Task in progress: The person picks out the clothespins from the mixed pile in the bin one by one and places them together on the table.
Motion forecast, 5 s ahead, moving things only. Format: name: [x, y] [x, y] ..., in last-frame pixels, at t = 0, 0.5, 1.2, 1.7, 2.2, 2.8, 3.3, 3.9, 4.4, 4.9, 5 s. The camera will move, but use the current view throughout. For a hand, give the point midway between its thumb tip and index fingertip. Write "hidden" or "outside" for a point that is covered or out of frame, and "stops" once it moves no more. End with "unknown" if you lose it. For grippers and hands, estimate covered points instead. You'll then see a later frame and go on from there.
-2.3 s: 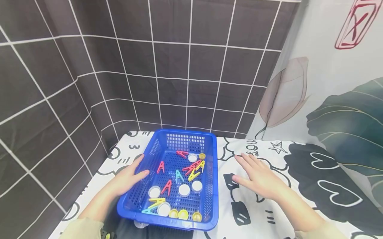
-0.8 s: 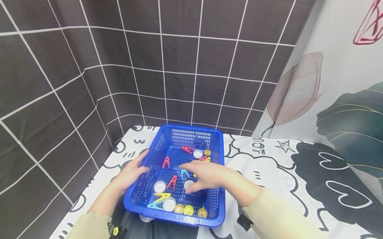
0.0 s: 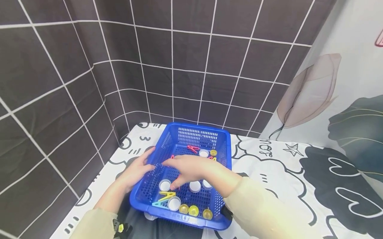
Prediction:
yellow clothespin: [168, 195] [168, 195] [168, 195] [168, 195] [165, 197] [172, 196] [178, 195] [172, 195] [168, 196] [165, 189] [166, 185]
right hand: [168, 176] [162, 181] [163, 192] [164, 194] [166, 201] [167, 199] [169, 199] [169, 195] [165, 194] [164, 185] [166, 181]

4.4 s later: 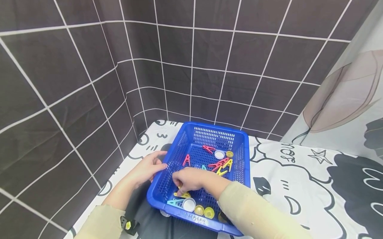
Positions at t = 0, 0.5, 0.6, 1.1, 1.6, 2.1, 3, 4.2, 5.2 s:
yellow clothespin: [183, 195] [181, 188] [182, 184] [203, 162] [245, 151] [273, 151] [277, 167] [275, 174] [272, 175]
right hand: [180, 192] [179, 184] [181, 180] [205, 157] [248, 145] [278, 148] [283, 167] [278, 179] [276, 182]

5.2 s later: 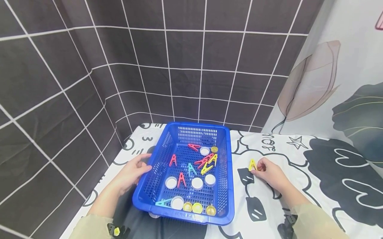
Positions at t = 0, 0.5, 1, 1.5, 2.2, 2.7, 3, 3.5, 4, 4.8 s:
right hand: [258, 171] [260, 167] [250, 149] [224, 144] [205, 146] [191, 158] [190, 162] [193, 166] [187, 160] [185, 150]

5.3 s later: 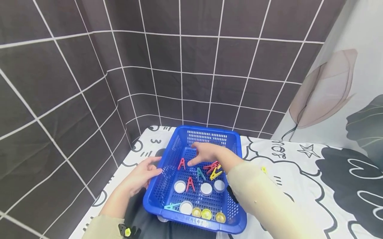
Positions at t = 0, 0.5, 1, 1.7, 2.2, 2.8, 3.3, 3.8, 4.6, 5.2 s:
red clothespin: [190, 184] [190, 184] [190, 184] [190, 181] [189, 181] [190, 165] [222, 145] [261, 150] [279, 172] [280, 175]
right hand: [191, 156] [189, 172] [192, 186] [192, 184] [193, 183] [194, 167] [225, 148] [264, 153] [284, 175] [284, 178]

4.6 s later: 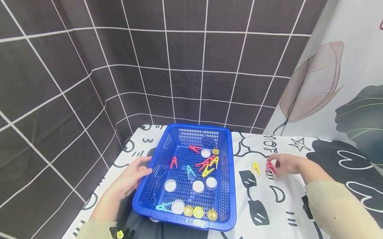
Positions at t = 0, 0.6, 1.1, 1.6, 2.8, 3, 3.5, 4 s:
right hand: [275, 170] [276, 173] [273, 169] [263, 161] [219, 145] [213, 146] [201, 152] [190, 153]

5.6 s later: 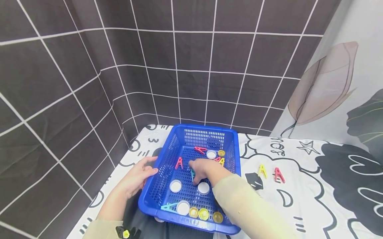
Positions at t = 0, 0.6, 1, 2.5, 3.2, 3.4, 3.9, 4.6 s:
teal clothespin: [193, 174] [189, 174] [187, 174] [194, 154] [214, 146] [221, 144] [243, 145] [272, 153]
right hand: [194, 178] [188, 178] [186, 178] [192, 156] [213, 148] [220, 147] [243, 147] [271, 155]

